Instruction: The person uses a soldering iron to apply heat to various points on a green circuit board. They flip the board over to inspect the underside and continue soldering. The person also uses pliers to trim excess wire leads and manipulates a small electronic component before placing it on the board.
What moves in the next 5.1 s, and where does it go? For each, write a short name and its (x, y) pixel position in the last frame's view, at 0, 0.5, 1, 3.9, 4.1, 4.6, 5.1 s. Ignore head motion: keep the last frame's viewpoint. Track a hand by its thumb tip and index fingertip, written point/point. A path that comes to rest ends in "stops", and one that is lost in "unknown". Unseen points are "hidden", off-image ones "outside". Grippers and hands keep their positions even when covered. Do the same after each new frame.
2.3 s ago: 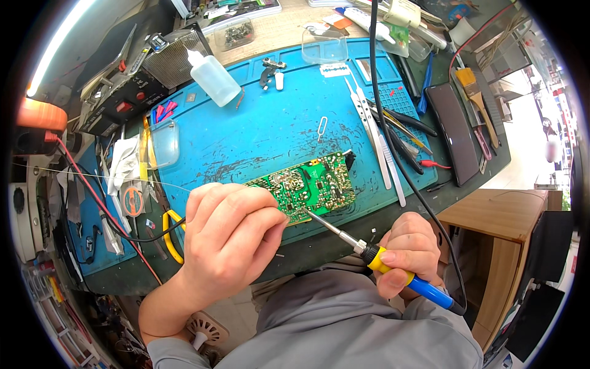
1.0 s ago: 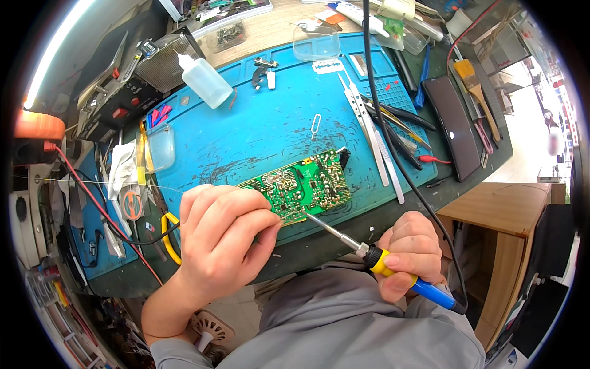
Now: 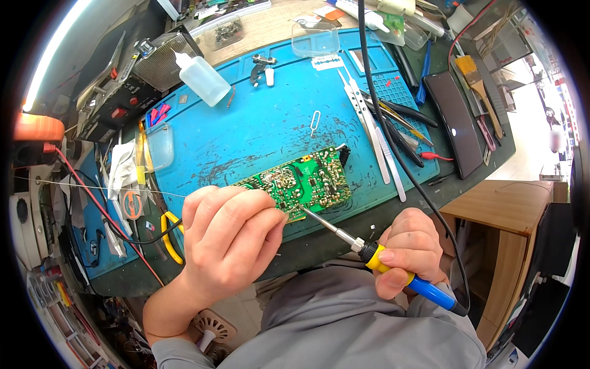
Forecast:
green circuit board with black cable: (290, 186) (290, 186) (290, 186) (290, 186) (290, 186) (290, 186) (307, 183)
black-handled cutting pliers: (396, 121) (396, 121) (396, 121) (410, 95) (430, 48) (458, 37) (362, 232)
thin yellow and metal tool: (407, 126) (407, 126) (407, 126) (413, 119) (422, 92) (415, 103) (415, 103)

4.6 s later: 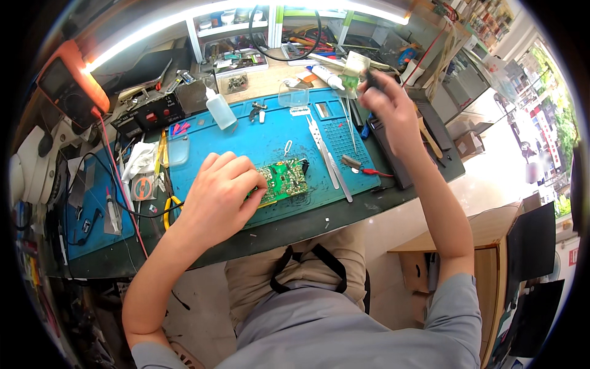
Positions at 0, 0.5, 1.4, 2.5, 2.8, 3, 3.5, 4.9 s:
black-handled cutting pliers: (372, 83) (316, 201) (302, 194) (303, 194) (303, 194) (302, 194) (306, 188) (318, 221)
left hand: (256, 192)/(254, 191) (268, 192)/(268, 187) unknown
right hand: (368, 96)/(359, 83) (319, 216)/(319, 183) (310, 207)/(312, 183) (307, 206)/(319, 190) (312, 206)/(309, 179) (311, 205)/(308, 180) (316, 200)/(311, 173) (327, 225)/(327, 194)

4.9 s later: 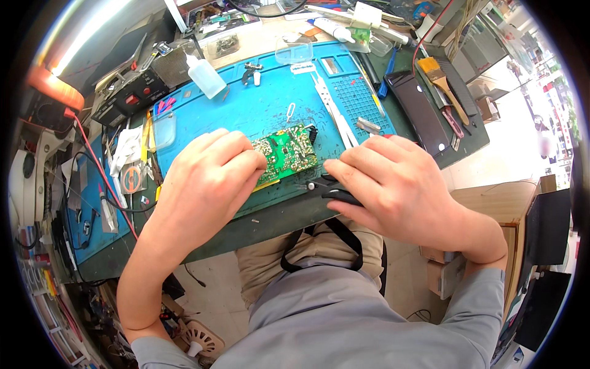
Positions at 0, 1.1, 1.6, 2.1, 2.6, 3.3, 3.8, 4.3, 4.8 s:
green circuit board with black cable: (279, 155) (278, 156) (280, 155) (276, 152) (276, 152) (261, 162) stops
black-handled cutting pliers: (332, 188) (330, 183) (346, 183) (307, 174) (303, 173) (313, 149) (352, 147) (359, 106) (354, 107)
left hand: (253, 171)/(253, 168) (251, 183)/(255, 172) (259, 175)/(256, 168) (256, 174)/(258, 167) (257, 176)/(259, 167) (235, 148)/(232, 142) (197, 118)/(196, 110) (195, 182)/(196, 157) (211, 211)/(200, 165)
right hand: (342, 204)/(341, 169) (344, 198)/(338, 158) (356, 198)/(351, 160) (329, 191)/(316, 151) (330, 188)/(314, 152) (335, 166)/(326, 128) (359, 163)/(362, 127) (362, 120)/(366, 90) (321, 136)/(315, 121)

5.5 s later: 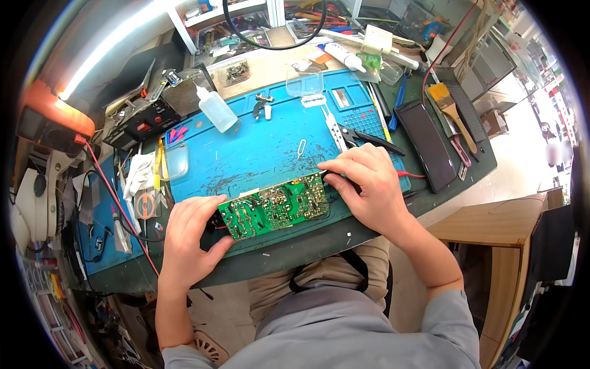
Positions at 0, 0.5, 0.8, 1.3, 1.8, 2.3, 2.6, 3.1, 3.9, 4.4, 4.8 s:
green circuit board with black cable: (274, 207) (274, 205) (271, 203) (272, 218) (282, 237) (282, 243) (282, 242) (282, 238) stops
left hand: (222, 240)/(221, 201) (224, 238)/(222, 198) (219, 238)/(216, 194) (224, 247)/(218, 223) (238, 271)/(235, 266) (235, 282)/(240, 275) (233, 279)/(237, 274) (239, 270)/(235, 267) (240, 268)/(233, 262) stops
right hand: (328, 179)/(326, 170) (329, 179)/(326, 169) (329, 179)/(325, 167) (347, 208)/(343, 196) (349, 240)/(346, 239) (338, 243)/(340, 228) (339, 241)/(342, 233) (343, 232)/(344, 227) (344, 227)/(343, 224) stops

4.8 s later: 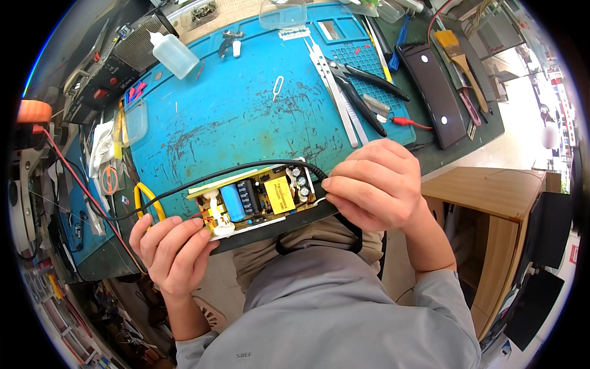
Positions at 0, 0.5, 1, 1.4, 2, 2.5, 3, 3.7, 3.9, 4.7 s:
right hand: (334, 185)/(333, 181) (334, 185)/(332, 180) (334, 185)/(333, 180) (337, 186)/(334, 182) (340, 195)/(341, 189) (340, 195)/(343, 192) (338, 194)/(341, 190) (337, 198)/(340, 194) (335, 198)/(339, 192) (332, 196)/(339, 191)

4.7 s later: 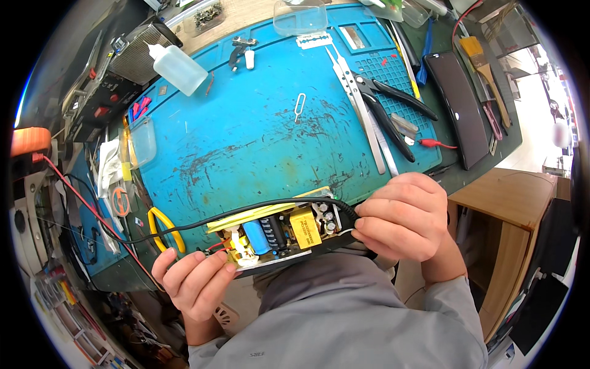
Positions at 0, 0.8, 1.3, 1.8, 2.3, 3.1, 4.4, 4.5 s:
green circuit board with black cable: (276, 230) (274, 231) (276, 235) (278, 233) (278, 230) (285, 233) (290, 241) (289, 236)
left hand: (232, 266)/(227, 268) (235, 267)/(226, 267) (229, 272)/(232, 268) (234, 274)/(233, 268) (276, 271)/(266, 222) (280, 260)/(271, 234) (289, 270)/(274, 242) (286, 264)/(272, 237)
right hand: (355, 221)/(363, 219) (355, 221)/(365, 219) (354, 227)/(365, 223) (358, 224)/(365, 221) (360, 224)/(363, 218) (362, 235)/(365, 229) stops

